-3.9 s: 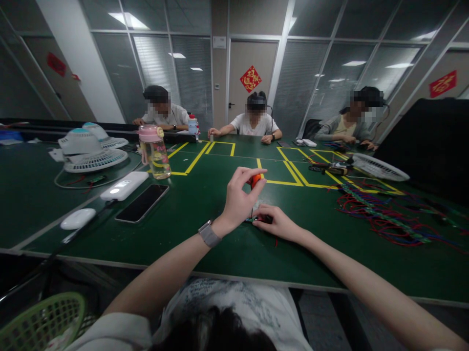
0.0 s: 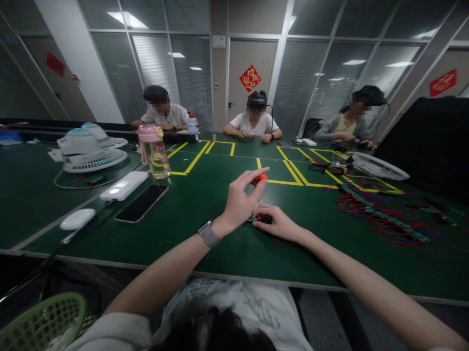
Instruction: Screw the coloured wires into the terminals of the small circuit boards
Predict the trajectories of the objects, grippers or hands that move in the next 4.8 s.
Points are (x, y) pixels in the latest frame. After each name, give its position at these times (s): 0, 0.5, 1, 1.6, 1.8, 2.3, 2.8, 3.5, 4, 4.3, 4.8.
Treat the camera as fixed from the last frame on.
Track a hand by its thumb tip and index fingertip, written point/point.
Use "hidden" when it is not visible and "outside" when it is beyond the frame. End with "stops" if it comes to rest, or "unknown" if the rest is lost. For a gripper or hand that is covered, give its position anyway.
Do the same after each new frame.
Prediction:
left hand: (265, 181)/(270, 170) (265, 181)/(273, 174) (265, 182)/(274, 171) (267, 183)/(273, 173) (267, 182)/(271, 174) (262, 179)/(268, 174) (263, 179)/(266, 175) (257, 176)/(267, 166) (258, 176)/(266, 168) (262, 179)/(265, 171) (253, 175)/(260, 167)

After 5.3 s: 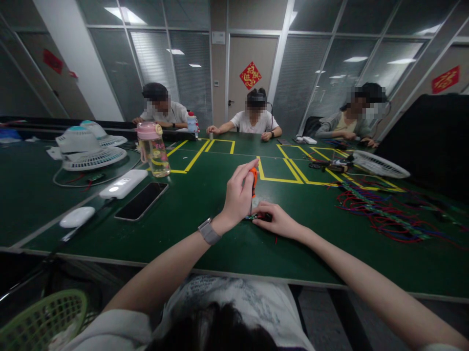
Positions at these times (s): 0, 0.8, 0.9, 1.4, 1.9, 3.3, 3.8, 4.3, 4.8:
left hand: (252, 172)/(262, 161) (259, 175)/(262, 165) (261, 176)/(263, 168) (263, 177)/(264, 167) (260, 175)/(264, 166) (258, 174)/(265, 163) (258, 174)/(265, 163) (260, 176)/(267, 162) (256, 173)/(263, 161)

